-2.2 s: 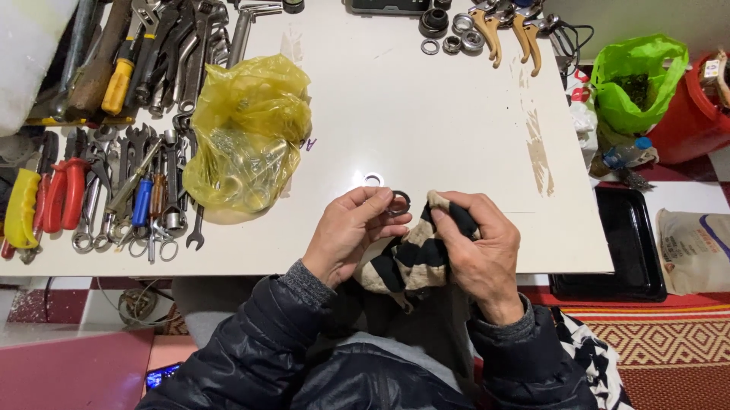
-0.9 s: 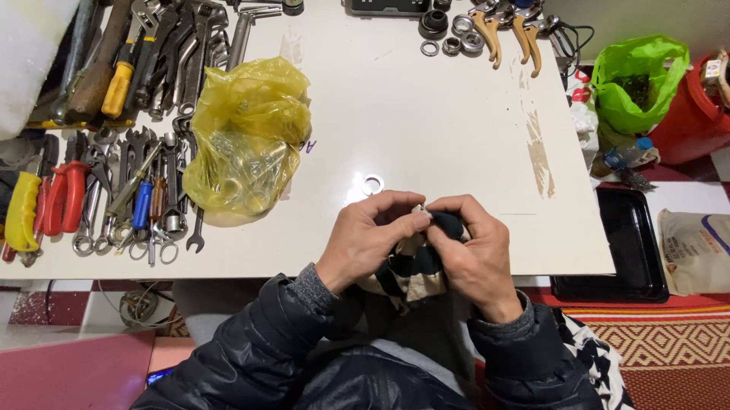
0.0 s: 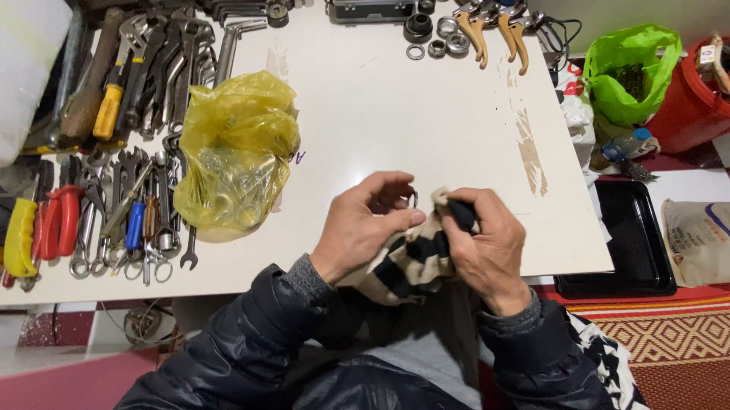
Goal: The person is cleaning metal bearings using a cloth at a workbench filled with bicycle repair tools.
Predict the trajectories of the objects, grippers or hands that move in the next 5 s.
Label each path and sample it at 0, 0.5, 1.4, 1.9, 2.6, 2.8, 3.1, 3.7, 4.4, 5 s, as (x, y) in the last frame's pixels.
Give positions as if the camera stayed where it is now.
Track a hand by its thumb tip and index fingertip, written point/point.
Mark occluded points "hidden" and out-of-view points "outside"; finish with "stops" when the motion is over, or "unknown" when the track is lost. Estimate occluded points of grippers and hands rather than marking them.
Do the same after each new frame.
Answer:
black and beige striped cloth: (411, 257) (427, 254) (441, 242) (442, 240) (441, 239) (442, 238) (442, 239) (432, 250) (428, 257) (428, 258)
dark metal bearing ring: (411, 200) (408, 90) (417, 48) stops
silver metal bearing ring: (364, 193) (364, 193) (364, 193) (364, 193) (364, 193) (364, 193) (364, 193) (364, 193) (359, 194) (344, 185)
left hand: (426, 219)/(410, 178) (419, 104)/(405, 74) (421, 59)/(416, 34) (423, 56)/(413, 36) (428, 59)/(414, 39) (431, 60)/(417, 39) (428, 60)/(414, 34) (380, 152)/(372, 142) (373, 201)/(359, 181) (352, 194)/(339, 177)
right hand: (442, 207)/(446, 194) (459, 200)/(464, 193) (462, 199)/(463, 188) (461, 202)/(463, 190) (460, 202)/(464, 191) (460, 201)/(463, 190) (461, 202)/(464, 191) (458, 201)/(462, 194) stops

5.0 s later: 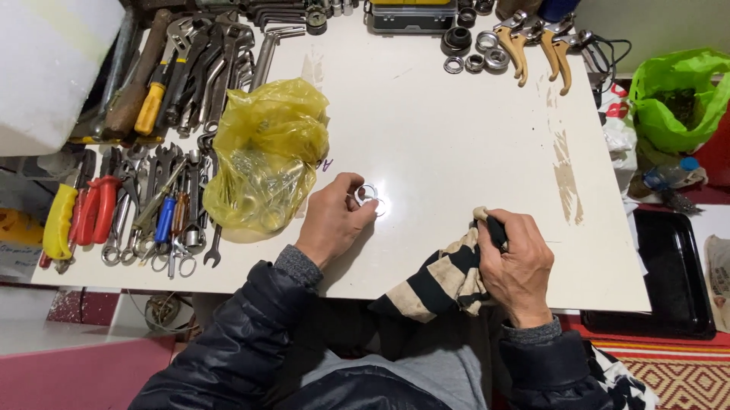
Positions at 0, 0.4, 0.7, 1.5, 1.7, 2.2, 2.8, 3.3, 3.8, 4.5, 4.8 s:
black and beige striped cloth: (447, 278) (446, 277) (446, 274) (403, 280) (403, 278) (403, 281) (410, 275) (411, 276) (402, 279) (406, 281) (410, 280)
silver metal bearing ring: (366, 195) (365, 207) (378, 223) (393, 219) (394, 221) (396, 220) (394, 221) (396, 221) (397, 225) (397, 226) (402, 230)
left hand: (374, 205)/(362, 186) (374, 213)/(365, 195) (370, 222)/(380, 206) (383, 228)/(389, 205) (390, 231)/(394, 206) (393, 229)/(394, 205) (386, 225)/(392, 205) (395, 233)/(396, 205) (398, 235)/(401, 212) (392, 233)/(396, 211) (392, 228)/(400, 211)
right hand: (481, 216)/(484, 213) (479, 219)/(482, 213) (482, 220)/(487, 211) (398, 234)/(392, 222) (403, 226)/(394, 213) (403, 237)/(401, 227) (410, 230)/(407, 211) (419, 224)/(418, 211) (406, 225)/(407, 221) (406, 234)/(408, 226) (414, 229)/(418, 217)

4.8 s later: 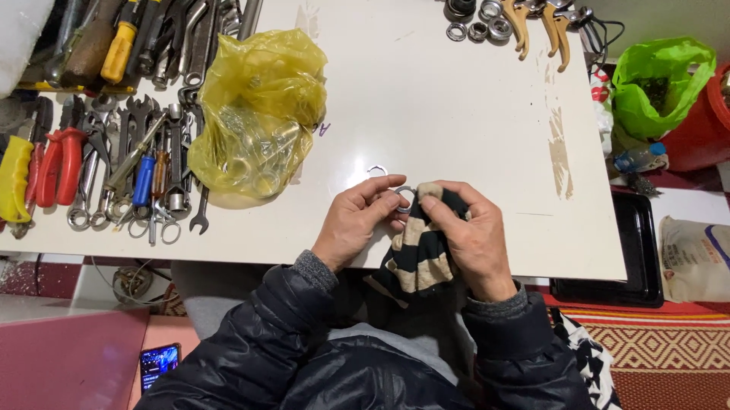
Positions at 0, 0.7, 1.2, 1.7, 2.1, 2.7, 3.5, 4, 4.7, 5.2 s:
black and beige striped cloth: (417, 248) (416, 251) (402, 253) (403, 254) (416, 246) (408, 246) (398, 253) (396, 253) (398, 253) (407, 255)
right hand: (424, 197)/(428, 185) (429, 196)/(431, 185) (414, 197)/(408, 190) (412, 202)/(411, 196) (422, 203)/(420, 190) (411, 195)/(417, 184) (413, 203)/(408, 195) (413, 206)/(409, 202) (415, 209)/(411, 204) (421, 208)/(419, 205)

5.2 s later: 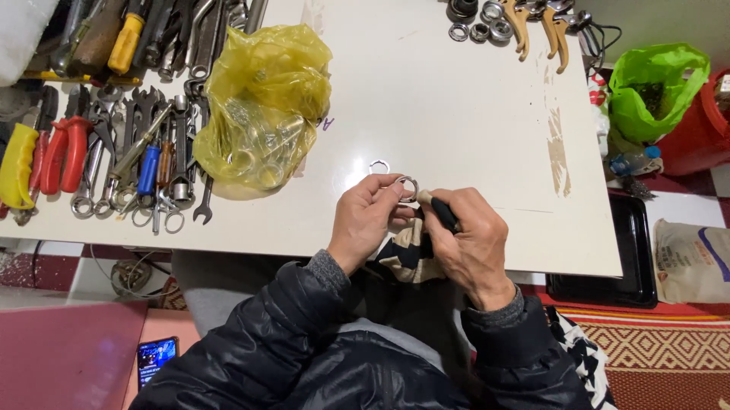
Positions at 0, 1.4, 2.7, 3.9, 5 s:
silver metal bearing ring: (406, 188) (409, 199) (417, 201) (407, 196) (408, 205)
left hand: (398, 185)/(402, 179) (404, 200)/(400, 196) (418, 210)/(423, 183) (412, 213)/(408, 180) (411, 198)/(415, 182)

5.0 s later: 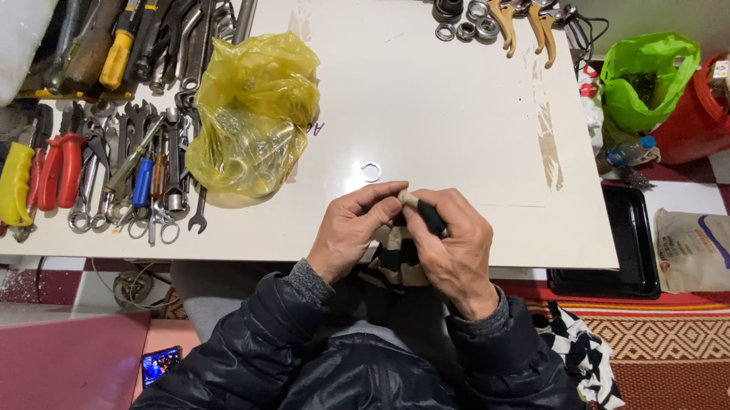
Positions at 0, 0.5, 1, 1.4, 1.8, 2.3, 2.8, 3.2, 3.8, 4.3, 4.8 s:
black and beige striped cloth: (398, 253) (408, 251) (404, 256) (405, 254) (401, 255) (406, 251) (412, 255) (412, 257) (412, 257) (417, 255) (419, 254)
silver metal bearing ring: (398, 205) (404, 209) (405, 212) (405, 214) (405, 209) (408, 209) (409, 216) (406, 205) stops
left hand: (400, 198)/(404, 182) (404, 208)/(402, 191) (403, 211)/(401, 199) (403, 212)/(401, 200) (402, 208)/(401, 195) (404, 205)/(401, 194) (406, 209)/(410, 202) (396, 198)/(397, 197) (399, 199)/(398, 199) (399, 199)/(399, 200) (405, 202)/(403, 202)
right hand: (407, 204)/(404, 196) (419, 205)/(416, 197) (410, 206)/(405, 200) (417, 211)/(415, 208) (416, 209)/(415, 204) (418, 212)/(417, 204) (419, 218)/(424, 206) (424, 215)/(429, 204) (426, 211)/(430, 205) (420, 204)/(426, 199) (422, 203)/(429, 195)

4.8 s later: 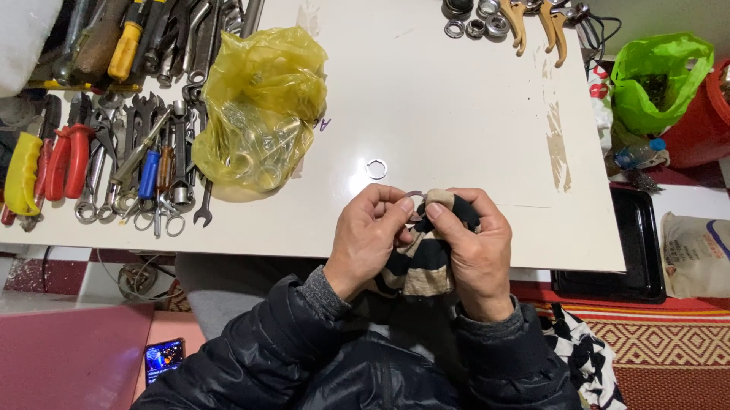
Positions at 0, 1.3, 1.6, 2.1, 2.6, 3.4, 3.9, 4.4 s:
left hand: (411, 200)/(409, 200) (404, 196)/(404, 197) (401, 188)/(402, 191) (405, 193)/(404, 196) (416, 199)/(414, 190) (404, 189)/(403, 184) (409, 195)/(406, 192) (413, 199)/(411, 194)
right hand: (428, 202)/(436, 194) (433, 192)/(437, 185) (425, 211)/(432, 203) (423, 206)/(433, 198) (435, 207)/(438, 202) (425, 205)/(427, 209) (434, 202)/(435, 207) (435, 203)/(438, 208)

